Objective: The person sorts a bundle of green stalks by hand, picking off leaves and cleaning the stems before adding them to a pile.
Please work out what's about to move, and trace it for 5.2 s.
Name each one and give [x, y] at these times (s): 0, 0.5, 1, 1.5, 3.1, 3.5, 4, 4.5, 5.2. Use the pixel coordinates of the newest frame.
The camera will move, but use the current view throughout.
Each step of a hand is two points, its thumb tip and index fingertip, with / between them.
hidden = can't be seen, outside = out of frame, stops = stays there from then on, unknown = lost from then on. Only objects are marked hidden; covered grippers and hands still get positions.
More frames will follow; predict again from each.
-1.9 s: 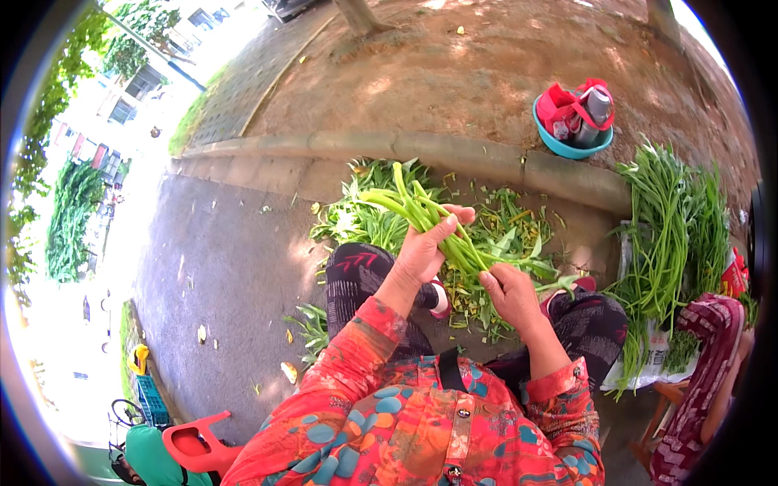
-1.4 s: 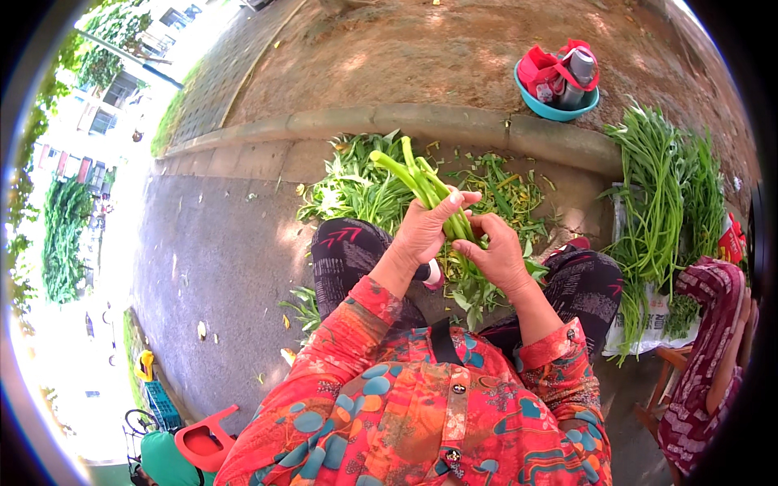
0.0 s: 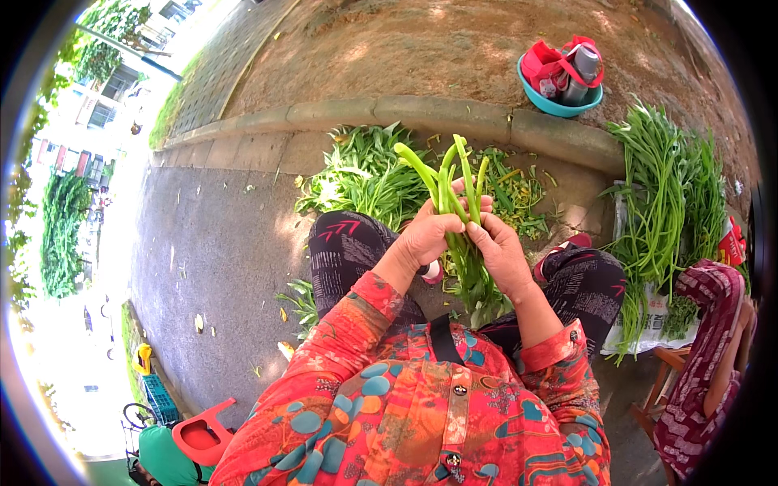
bundle of green leafy stalks: [462, 233] [470, 228] [473, 228] [473, 224] [497, 227] [496, 227] [489, 212] [433, 200] [427, 228]
left hand: [462, 223]/[477, 185] [468, 201]/[467, 191] [475, 190]/[472, 183] [464, 186]/[473, 183] [487, 193]/[489, 194] [497, 202]/[494, 182] [516, 208]/[505, 196] [369, 168]/[373, 159] [399, 197]/[404, 172]
right hand: [471, 225]/[463, 220] [485, 218]/[480, 217] [481, 222]/[481, 216] [470, 224]/[472, 222] [482, 219]/[483, 217] [490, 212]/[489, 206] [483, 212]/[481, 198] [534, 194]/[530, 186] [458, 230]/[453, 227]

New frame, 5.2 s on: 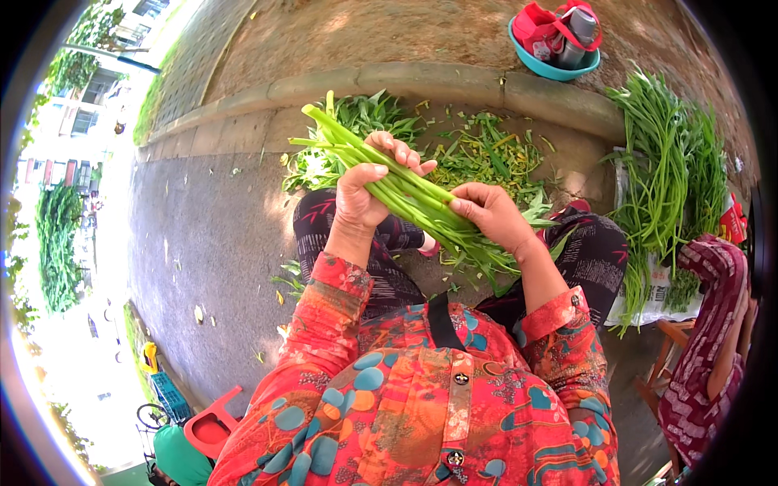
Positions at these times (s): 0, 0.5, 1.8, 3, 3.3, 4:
bundle of green leafy stalks: [419, 202] [427, 198] [434, 184] [405, 180] [404, 186] [406, 195]
left hand: [386, 169]/[390, 142] [394, 154]/[400, 146] [404, 127]/[402, 135] [334, 126]/[341, 126] [324, 141]/[333, 144] [327, 147]/[338, 153]
right hand: [453, 201]/[448, 199] [478, 177]/[479, 167] [441, 209]/[441, 166] [513, 172]/[506, 171] [495, 192]/[493, 193] [487, 187]/[487, 184]

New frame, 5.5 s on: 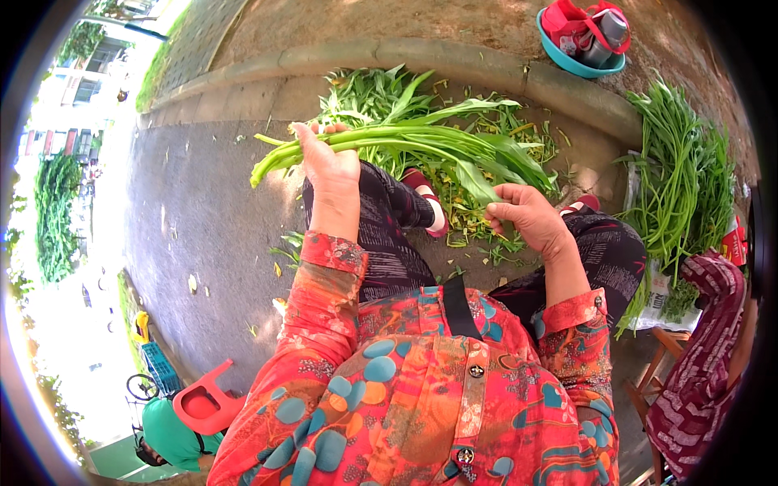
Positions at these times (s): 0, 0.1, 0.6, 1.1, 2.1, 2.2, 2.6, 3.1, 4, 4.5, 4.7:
bundle of green leafy stalks: [407, 137] [401, 136] [387, 133] [383, 134] [377, 129] [378, 132] [384, 131] [398, 126] [397, 129] [418, 141] [419, 148]
left hand: [292, 124]/[315, 125] [283, 127]/[306, 126] [266, 138]/[289, 134] [268, 149]/[291, 144] [265, 137]/[292, 128] [260, 144]/[284, 134] [259, 145]/[282, 138] [256, 141]/[276, 135] [278, 138]/[303, 133] [317, 126]/[339, 127] [337, 123]/[358, 126]
right hand: [491, 208]/[485, 203] [492, 203]/[485, 201] [501, 194]/[496, 195] [498, 199]/[502, 206] [503, 201]/[501, 210] [499, 200]/[498, 210] [502, 190]/[504, 202] [527, 170]/[525, 177] [503, 202]/[506, 203] [476, 177]/[480, 163] [475, 180]/[481, 173]

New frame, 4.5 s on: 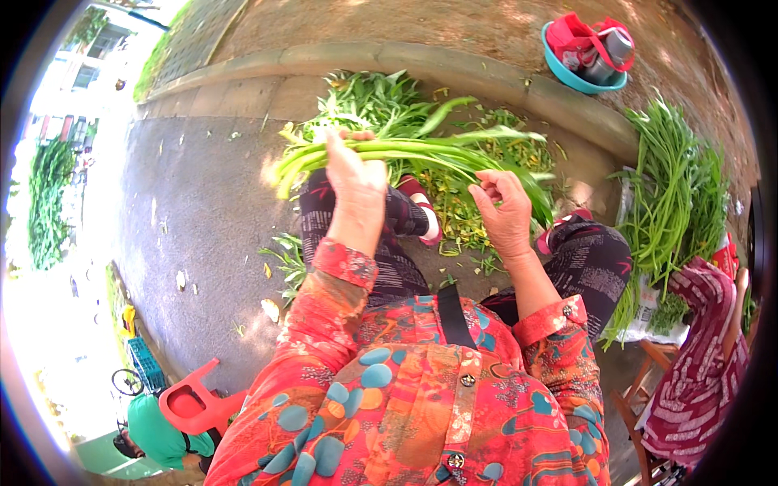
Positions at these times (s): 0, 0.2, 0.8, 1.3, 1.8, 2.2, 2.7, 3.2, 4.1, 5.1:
bundle of green leafy stalks: [419, 151] [420, 158] [402, 143] [387, 139] [383, 138] [382, 138] [381, 140] [381, 131] [389, 141] [377, 140]
left hand: [317, 130]/[340, 132] [339, 128]/[359, 132] [290, 128]/[320, 127] [267, 139]/[295, 132] [266, 135]/[294, 129] [264, 139]/[292, 132] [262, 142]/[290, 135] [256, 142]/[284, 135] [271, 141]/[297, 136] [280, 123]/[295, 127]
right hand: [475, 190]/[480, 176] [474, 192]/[480, 186] [469, 230]/[463, 225] [497, 207]/[491, 209] [500, 205]/[497, 208] [497, 210]/[498, 216] [493, 216]/[490, 223] [527, 192]/[524, 193] [498, 201]/[492, 197] [489, 205]/[492, 207]

